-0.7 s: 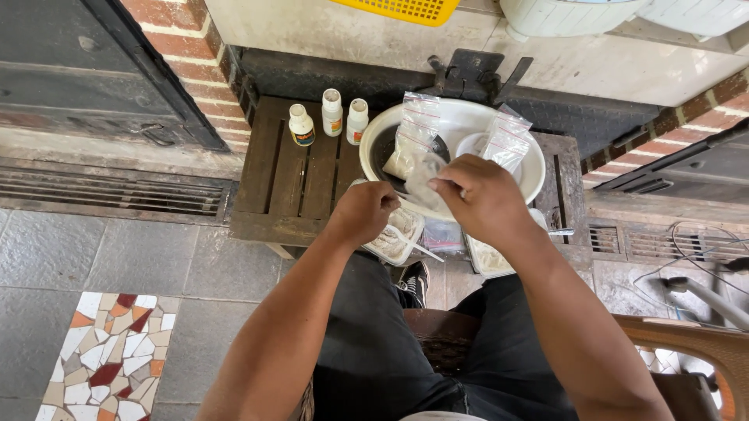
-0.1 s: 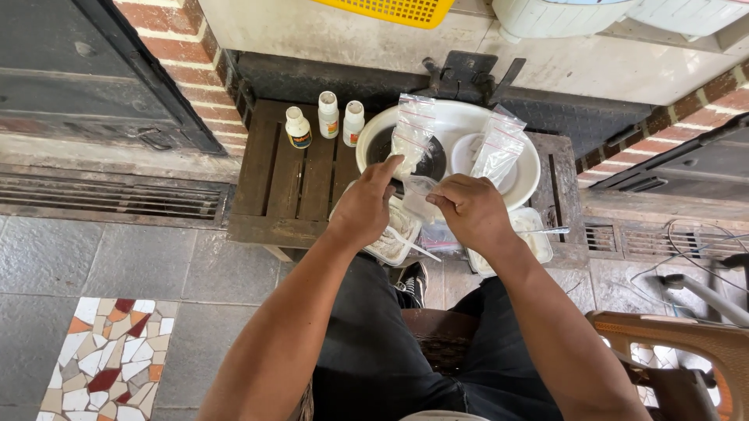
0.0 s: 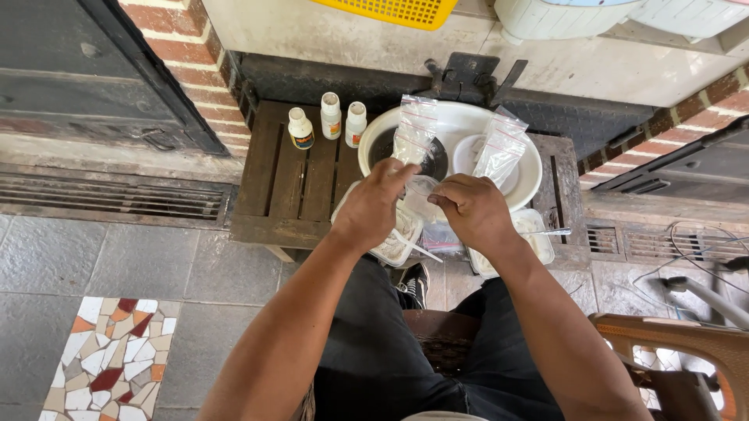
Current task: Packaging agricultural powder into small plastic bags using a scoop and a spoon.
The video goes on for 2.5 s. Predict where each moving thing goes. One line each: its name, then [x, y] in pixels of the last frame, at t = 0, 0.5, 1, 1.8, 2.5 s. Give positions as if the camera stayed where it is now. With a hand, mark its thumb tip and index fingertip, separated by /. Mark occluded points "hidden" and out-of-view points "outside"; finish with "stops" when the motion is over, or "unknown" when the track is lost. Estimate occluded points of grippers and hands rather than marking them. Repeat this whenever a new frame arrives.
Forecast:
small clear plastic zip bag: [421, 196] [422, 206] [419, 202] [419, 199] [403, 191]
left hand: [392, 194]/[417, 169] [400, 199]/[408, 204] [394, 186]/[401, 171] [417, 230]/[401, 185] [414, 207]/[401, 177]
right hand: [432, 196]/[434, 195] [420, 214]/[423, 204] [425, 198]/[430, 200] [425, 190]/[430, 193] [406, 186]/[417, 194]

